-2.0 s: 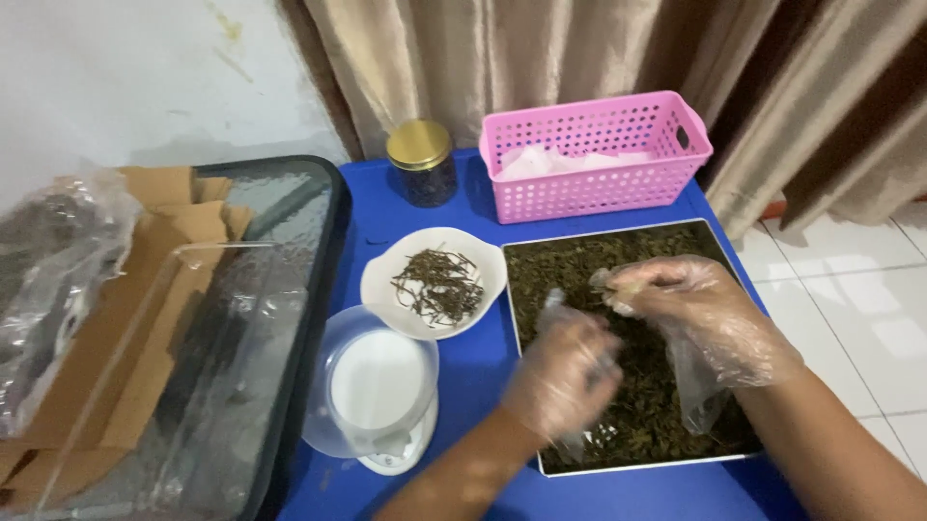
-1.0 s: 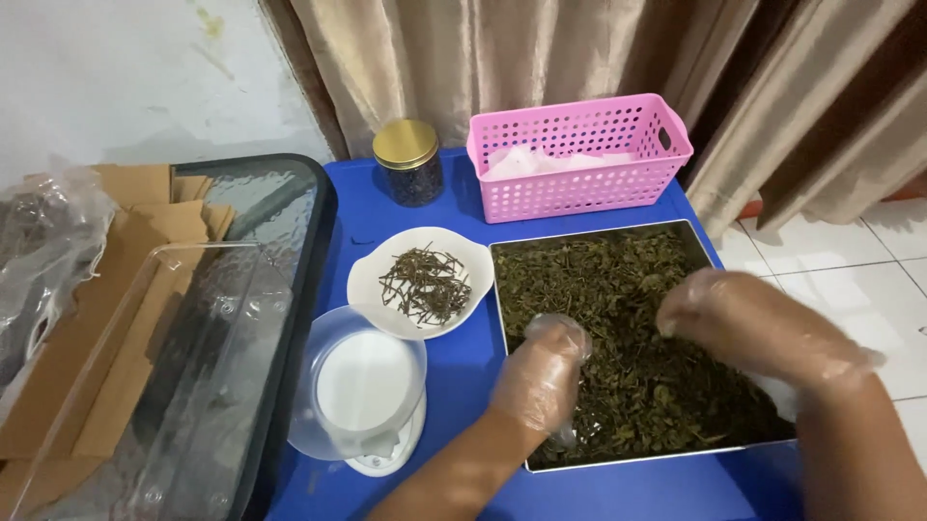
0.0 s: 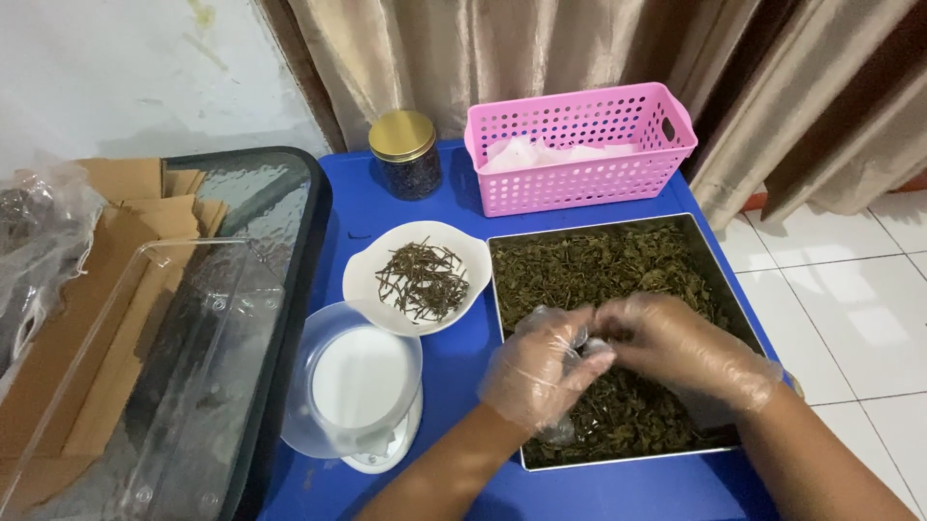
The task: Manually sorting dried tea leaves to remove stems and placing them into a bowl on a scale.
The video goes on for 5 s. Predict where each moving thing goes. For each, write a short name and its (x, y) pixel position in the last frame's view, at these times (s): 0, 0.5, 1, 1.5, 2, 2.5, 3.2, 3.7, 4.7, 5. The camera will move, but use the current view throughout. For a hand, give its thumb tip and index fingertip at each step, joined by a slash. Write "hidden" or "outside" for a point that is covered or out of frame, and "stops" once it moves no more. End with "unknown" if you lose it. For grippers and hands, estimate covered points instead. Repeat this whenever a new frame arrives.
dried tea sprig: (591, 330) (590, 314) (600, 300) (579, 313) (605, 291) (597, 314) (402, 244) hidden hidden hidden
left hand: (604, 361)/(591, 313) (578, 340)/(577, 310) (571, 334)/(568, 293) (572, 334)/(568, 288) (570, 333)/(560, 277) (587, 345)/(562, 268) (609, 382)/(599, 349) (573, 376)/(586, 353) (574, 384)/(592, 367) (579, 388)/(591, 373)
right hand: (597, 357)/(585, 348) (600, 323)/(581, 302) (616, 302)/(597, 279) (587, 334)/(587, 317) (613, 305)/(615, 286) (612, 315)/(599, 305) (401, 244)/(420, 253) (549, 197)/(557, 210) (623, 279)/(627, 287) (562, 274)/(551, 256)

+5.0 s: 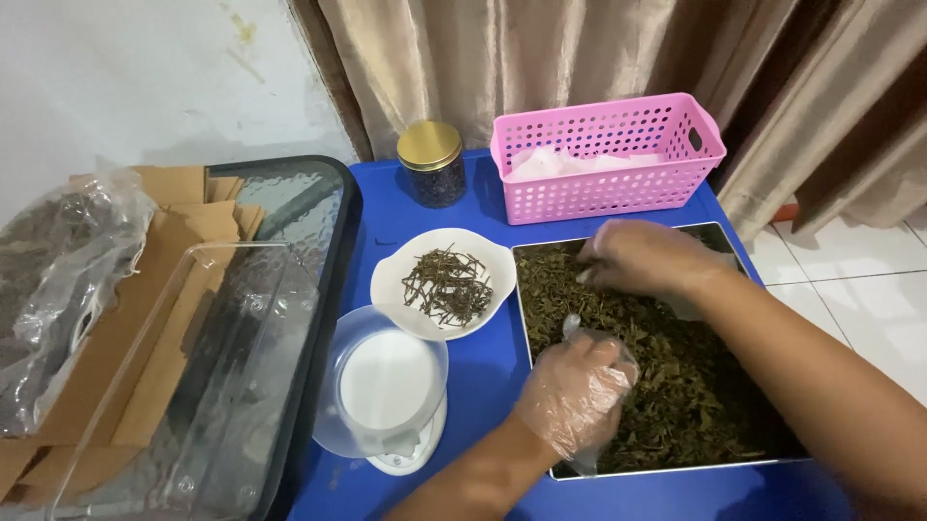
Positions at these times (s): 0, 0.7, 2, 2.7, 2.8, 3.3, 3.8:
dried tea sprig: hidden hidden (578, 320) (593, 328) (596, 328) (609, 326) (643, 304)
left hand: (608, 396)/(621, 381) (624, 366)/(612, 325) (585, 327)/(593, 311) (590, 319)/(584, 305) (590, 319)/(583, 303) (602, 336)/(594, 311) (600, 340)/(600, 311)
right hand: (592, 282)/(580, 264) (635, 319)/(624, 308) (637, 321)/(641, 318) (625, 356)/(625, 341) (629, 348)/(627, 338) (622, 343)/(619, 326) (664, 305)/(661, 316)

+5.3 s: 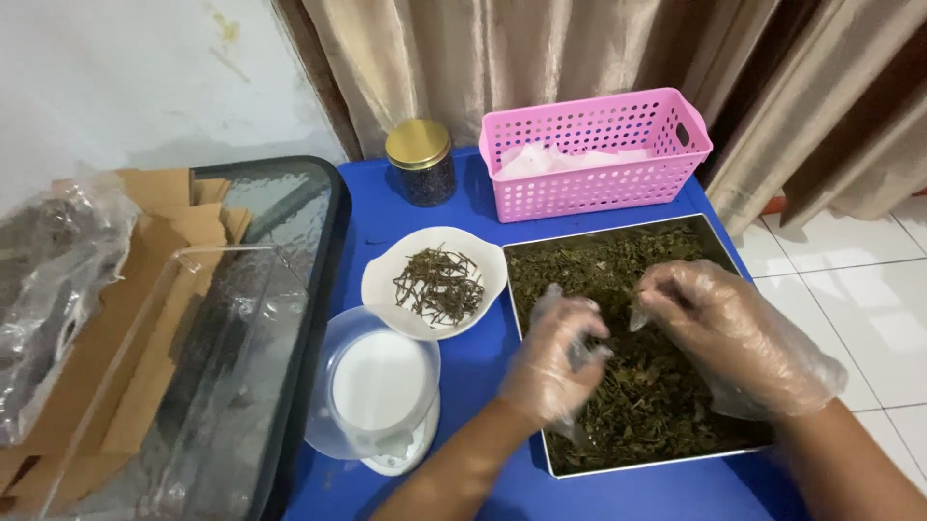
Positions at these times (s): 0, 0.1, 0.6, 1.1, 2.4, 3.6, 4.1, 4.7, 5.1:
dried tea sprig: (634, 297) (596, 291) (432, 252) hidden hidden hidden hidden hidden hidden
left hand: (603, 352)/(603, 337) (625, 375)/(625, 328) (626, 384)/(618, 338) (612, 398)/(609, 371) (705, 499)/(716, 467) (493, 342)/(510, 268) (519, 340)/(535, 266) (563, 365)/(604, 377) (568, 357)/(545, 403)
right hand: (638, 296)/(637, 315) (593, 292)/(595, 312) (432, 244)/(438, 261) (640, 284)/(647, 299) (873, 446)/(802, 278) (566, 417)/(549, 421) (531, 462)/(530, 491) (512, 460)/(494, 459) (596, 519)/(612, 506)

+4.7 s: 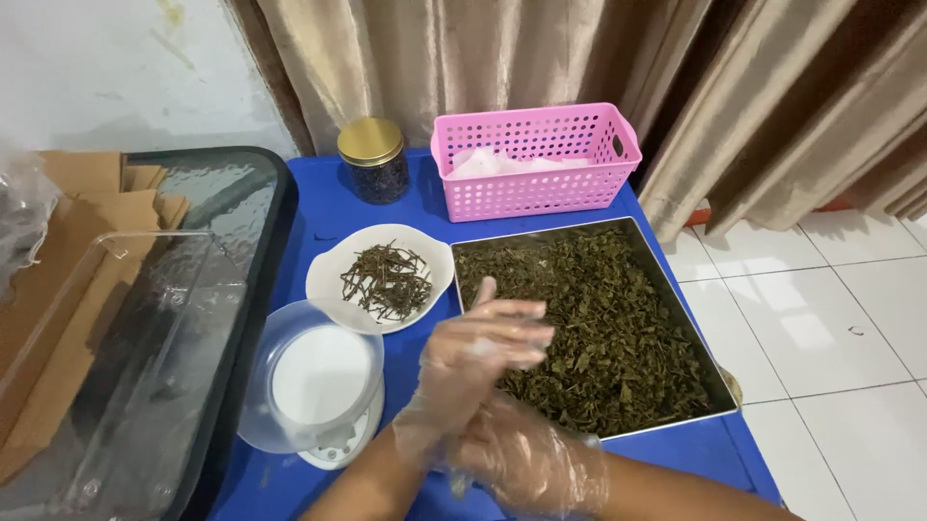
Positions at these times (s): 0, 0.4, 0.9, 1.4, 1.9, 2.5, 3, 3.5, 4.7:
left hand: (491, 343)/(529, 354) (499, 339)/(477, 382) (571, 451)/(530, 469) (550, 461)/(520, 472) (593, 451)/(526, 452) (519, 336)/(513, 331) (544, 356)/(521, 351) (554, 382)/(552, 360) (530, 321)/(521, 302)
right hand: (448, 441)/(432, 442) (517, 484)/(535, 475) (715, 262)/(743, 288) (595, 284)/(594, 308) (523, 326)/(524, 303) (558, 290)/(561, 299) (584, 278)/(583, 288) (577, 325)/(557, 324) (548, 287)/(536, 290)

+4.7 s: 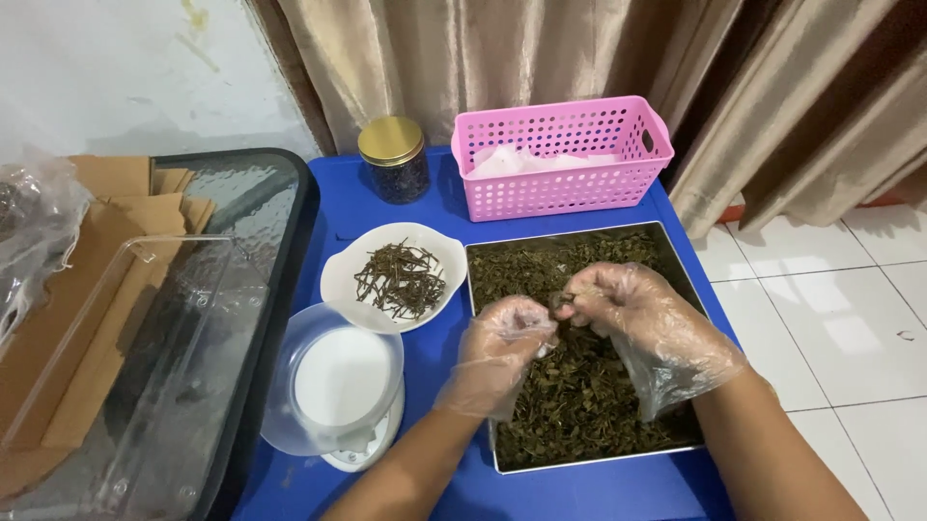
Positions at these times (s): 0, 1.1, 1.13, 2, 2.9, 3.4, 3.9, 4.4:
dried tea sprig: (559, 302) (429, 242) (417, 248) hidden hidden hidden hidden hidden
left hand: (552, 328)/(543, 308) (567, 358)/(559, 339) (569, 359)/(561, 331) (552, 332)/(550, 317) (575, 410)/(578, 321) (535, 370)/(566, 342) (555, 349)/(554, 328) (590, 426)/(595, 367)
right hand: (571, 295)/(558, 298) (436, 256)/(427, 235) (423, 258)/(419, 236) (576, 381)/(560, 336) (605, 348)/(590, 304) (657, 282)/(648, 252) (595, 300)/(582, 286) (610, 307)/(638, 331)

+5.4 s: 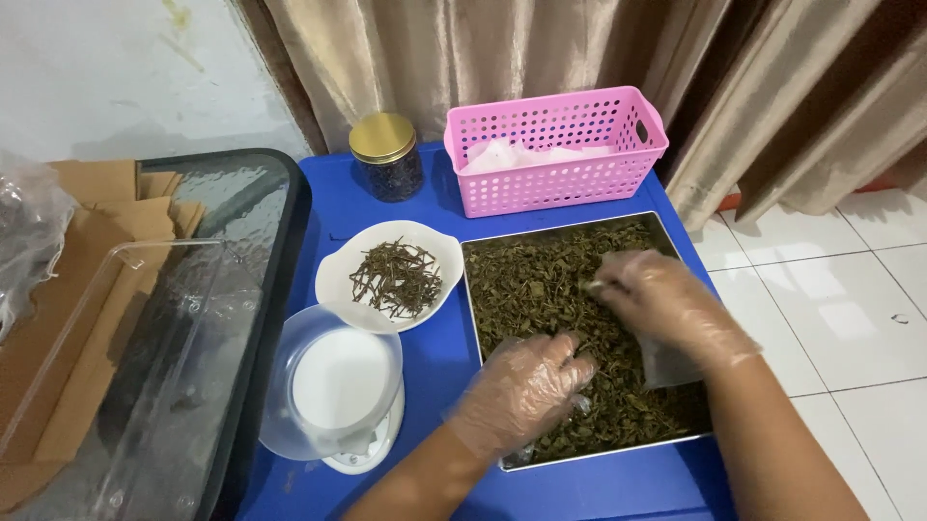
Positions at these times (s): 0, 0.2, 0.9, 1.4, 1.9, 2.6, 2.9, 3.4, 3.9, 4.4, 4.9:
left hand: (574, 399)/(585, 366) (572, 399)/(585, 368) (558, 332)/(562, 307) (546, 339)/(562, 339) (554, 370)/(568, 327) (547, 364)/(556, 346) (558, 370)/(552, 376) (564, 331)/(551, 307) (543, 320)/(544, 296) (548, 326)/(536, 293) (542, 320)/(536, 297)
right hand: (598, 292)/(599, 287) (601, 305)/(602, 303) (596, 289)/(590, 292) (611, 281)/(595, 272) (620, 344)/(598, 318) (550, 322)/(534, 299) (575, 328)/(569, 333) (553, 314)/(538, 290) (568, 283)/(552, 271) (565, 292)/(551, 267) (562, 288)/(549, 273)

